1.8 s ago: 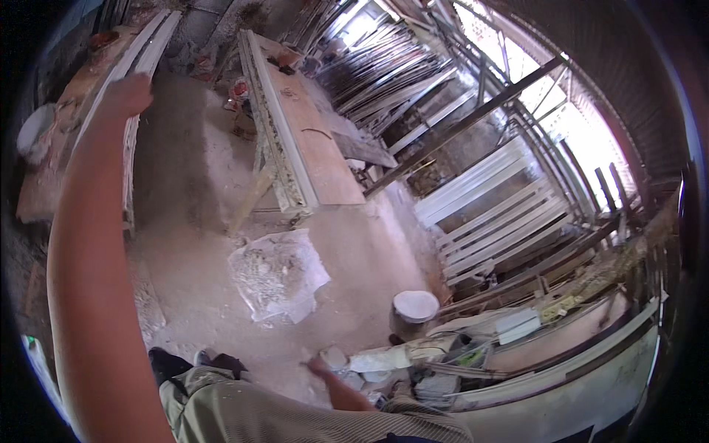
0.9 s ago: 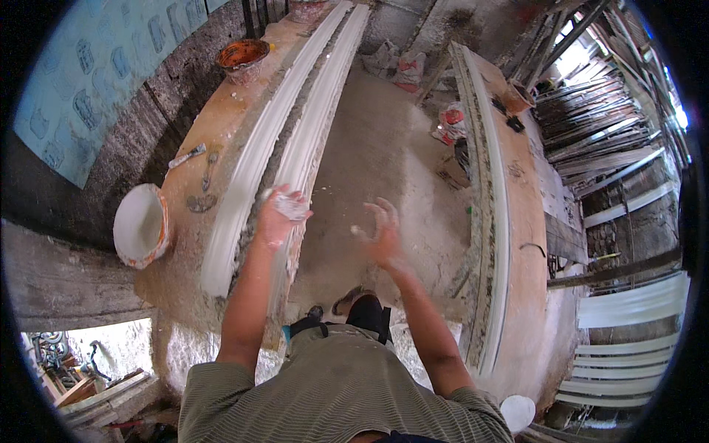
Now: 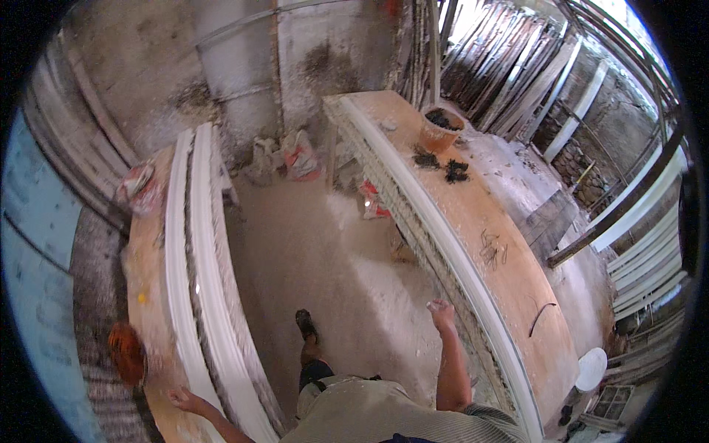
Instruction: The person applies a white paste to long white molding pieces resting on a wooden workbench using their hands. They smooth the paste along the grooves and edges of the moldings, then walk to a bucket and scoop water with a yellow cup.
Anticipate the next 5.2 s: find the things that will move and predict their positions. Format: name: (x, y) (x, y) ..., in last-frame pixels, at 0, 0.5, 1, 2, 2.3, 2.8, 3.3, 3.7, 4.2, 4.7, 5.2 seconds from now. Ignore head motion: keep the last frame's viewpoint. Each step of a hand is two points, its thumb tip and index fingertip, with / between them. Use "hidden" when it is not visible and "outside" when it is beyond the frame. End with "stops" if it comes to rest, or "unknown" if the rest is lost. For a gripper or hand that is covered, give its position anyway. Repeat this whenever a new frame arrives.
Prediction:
small blue plaster-covered scraper: (388, 124) (388, 124) (385, 127) (308, 73) (247, 87) (199, 103) (206, 101) (213, 104) (221, 99) (192, 115) (178, 154)
left hand: (181, 385)/(169, 390) (240, 177)/(233, 171) (260, 155)/(254, 151) (222, 131)/(219, 132) (207, 141)/(205, 144) (200, 112)/(202, 116) (199, 115)/(201, 120) (187, 150)/(188, 154) (179, 187)/(182, 190) (175, 209)/(175, 212) (185, 211)/(187, 217)
right hand: (429, 307)/(436, 303) (409, 210)/(415, 212) (385, 139)/(391, 134) (307, 77)/(310, 77) (251, 83)/(249, 84) (205, 112)/(201, 111) (210, 108)/(208, 109) (215, 111)/(214, 111) (221, 102)/(222, 100) (195, 119)/(193, 114) (175, 151)/(176, 150)

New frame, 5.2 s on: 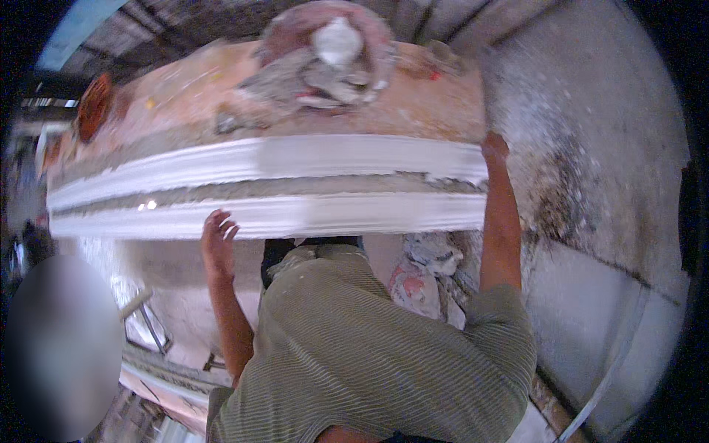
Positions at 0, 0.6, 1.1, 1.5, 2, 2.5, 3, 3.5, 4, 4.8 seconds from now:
small blue plaster-covered scraper: (432, 163) (265, 127) (224, 194) (444, 188) (463, 183) (280, 180) (231, 212) (498, 205) (484, 193) (231, 191)
lump of white plaster paste: hidden hidden hidden (284, 167) (252, 192) (200, 211) (228, 203) (241, 161) (200, 190) (163, 205)
left hand: (210, 221)/(219, 211) (159, 223)/(167, 216) (213, 174)/(231, 171) (269, 150)/(279, 153) (235, 178)/(244, 179) (187, 202)/(194, 201) (228, 183)/(243, 187) (225, 152)/(236, 148) (185, 185)/(193, 180) (152, 196)/(160, 194)
right hand: (483, 138)/(487, 138) (264, 127)/(272, 118) (229, 205)/(218, 196) (444, 193)/(447, 183) (464, 191)/(466, 190) (279, 184)/(290, 179) (235, 220)/(223, 208) (492, 202)/(499, 213) (478, 193)/(487, 200) (225, 194)/(241, 195)

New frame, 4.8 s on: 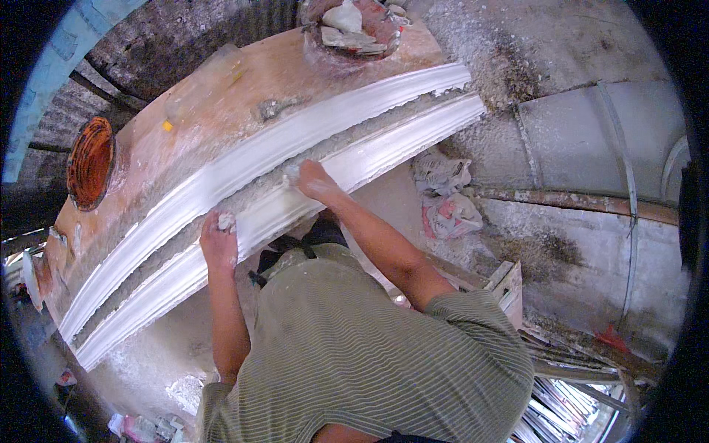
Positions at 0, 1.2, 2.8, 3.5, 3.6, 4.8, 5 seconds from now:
small blue plaster-covered scraper: (292, 174) (457, 73) (206, 168) (383, 86) (395, 76) (149, 206) (144, 216)
lump of white plaster paste: (226, 221) (202, 224) (168, 248) (178, 217) (183, 232) (135, 315) (140, 285)
left hand: (210, 218)/(216, 213) (181, 220)/(194, 217) (156, 243)/(160, 237) (156, 224)/(166, 212) (162, 235)/(171, 231) (125, 313)/(127, 308) (129, 283)/(134, 276)
right hand: (289, 178)/(302, 175) (448, 73)/(455, 77) (199, 174)/(211, 158) (367, 97)/(365, 89) (389, 80)/(389, 73) (143, 205)/(159, 198) (145, 226)/(147, 217)

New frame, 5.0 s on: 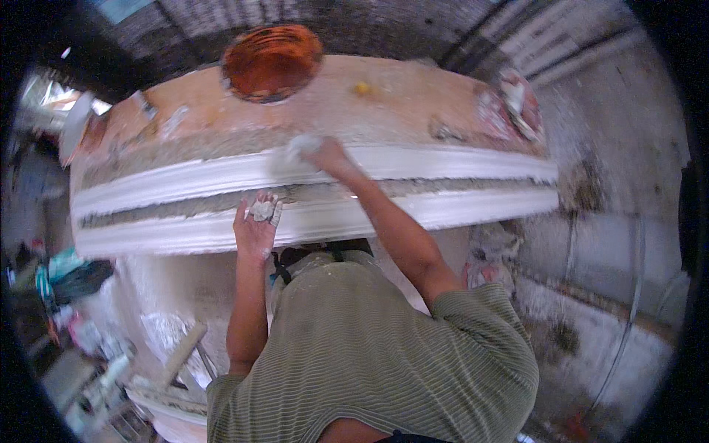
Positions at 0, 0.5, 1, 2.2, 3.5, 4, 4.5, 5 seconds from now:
small blue plaster-covered scraper: (300, 148) (417, 161) (424, 142) (288, 143) (289, 145) (257, 208) (488, 197) (451, 194)
lump of white plaster paste: (261, 209) (291, 167) (235, 227) (161, 265) (186, 228) (250, 209) (265, 184) (253, 205)
left hand: (246, 200)/(260, 197) (274, 157)/(286, 153) (212, 226)/(223, 217) (147, 264)/(151, 256) (169, 224)/(176, 218) (242, 188)/(251, 183) (244, 163)/(260, 162) (237, 185)/(246, 191)
right hand: (299, 158)/(300, 151) (413, 167)/(417, 161) (427, 149)/(431, 149) (278, 152)/(287, 152) (277, 141)/(295, 137) (266, 220)/(253, 205) (482, 194)/(486, 199) (450, 192)/(457, 196)

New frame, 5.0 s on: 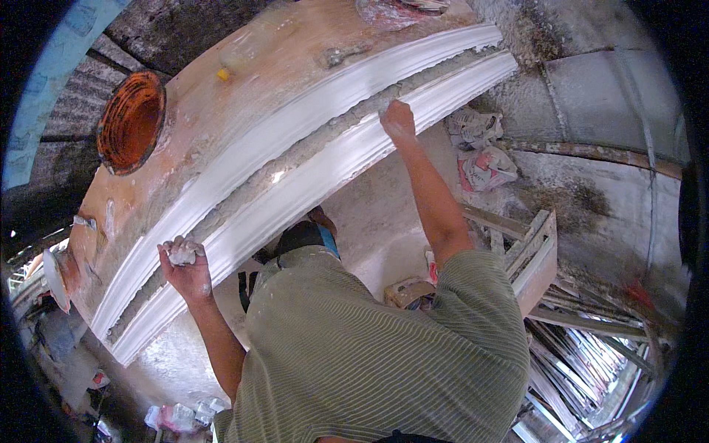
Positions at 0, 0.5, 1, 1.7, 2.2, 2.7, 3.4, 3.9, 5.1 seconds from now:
small blue plaster-covered scraper: (384, 112) (325, 141) (264, 186) (243, 201) (388, 95) (264, 175) (265, 184) (211, 235) (130, 317)
lump of white plaster paste: (182, 254) (169, 311) (170, 314) (190, 238) (163, 292) (158, 326) (148, 360) (139, 352) (132, 341)
left hand: (160, 247)/(167, 248) (154, 308)/(157, 309) (157, 313)/(159, 310) (176, 236)/(181, 224) (136, 295)/(139, 275) (138, 324)/(139, 312) (136, 359)/(134, 352) (128, 349)/(128, 343) (124, 339)/(128, 331)
right hand: (382, 111)/(393, 110) (323, 144)/(337, 143) (263, 192)/(272, 188) (255, 208)/(245, 199) (384, 104)/(390, 101) (268, 182)/(272, 178) (256, 195)/(274, 187) (212, 240)/(220, 237) (134, 325)/(129, 314)

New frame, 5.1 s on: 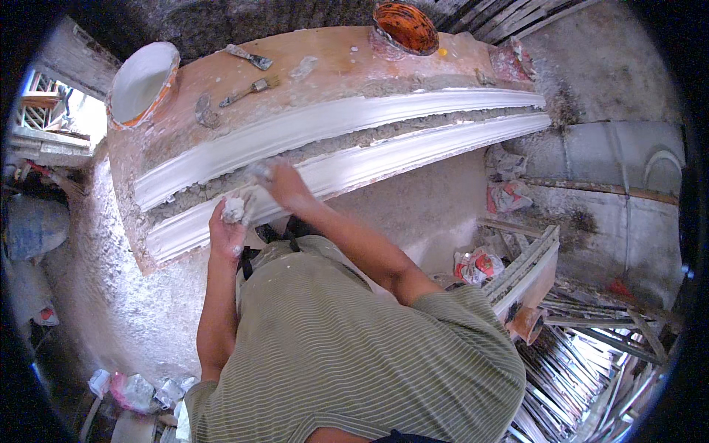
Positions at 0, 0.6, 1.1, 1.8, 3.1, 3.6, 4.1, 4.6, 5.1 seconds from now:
small blue plaster-covered scraper: (264, 171) (401, 133) (281, 162) (412, 92) (231, 131) (215, 143) (205, 170) (238, 134) (167, 167)
lump of white plaster paste: (235, 209) (185, 209) (146, 241) (149, 235) (124, 290) (131, 237) (125, 202) (123, 232) (121, 248)
left hand: (223, 201)/(235, 193) (165, 205)/(172, 192) (133, 236)/(137, 224) (135, 232)/(140, 220) (113, 289)/(115, 282) (121, 234)/(127, 224) (115, 202)/(120, 192) (113, 227)/(116, 219) (112, 245)/(115, 237)
right hand: (263, 184)/(263, 167) (394, 140)/(397, 140) (278, 169)/(284, 170) (402, 91)/(412, 98) (232, 134)/(241, 130) (203, 149)/(225, 144) (209, 178)/(207, 166) (234, 137)/(245, 137) (167, 170)/(173, 165)

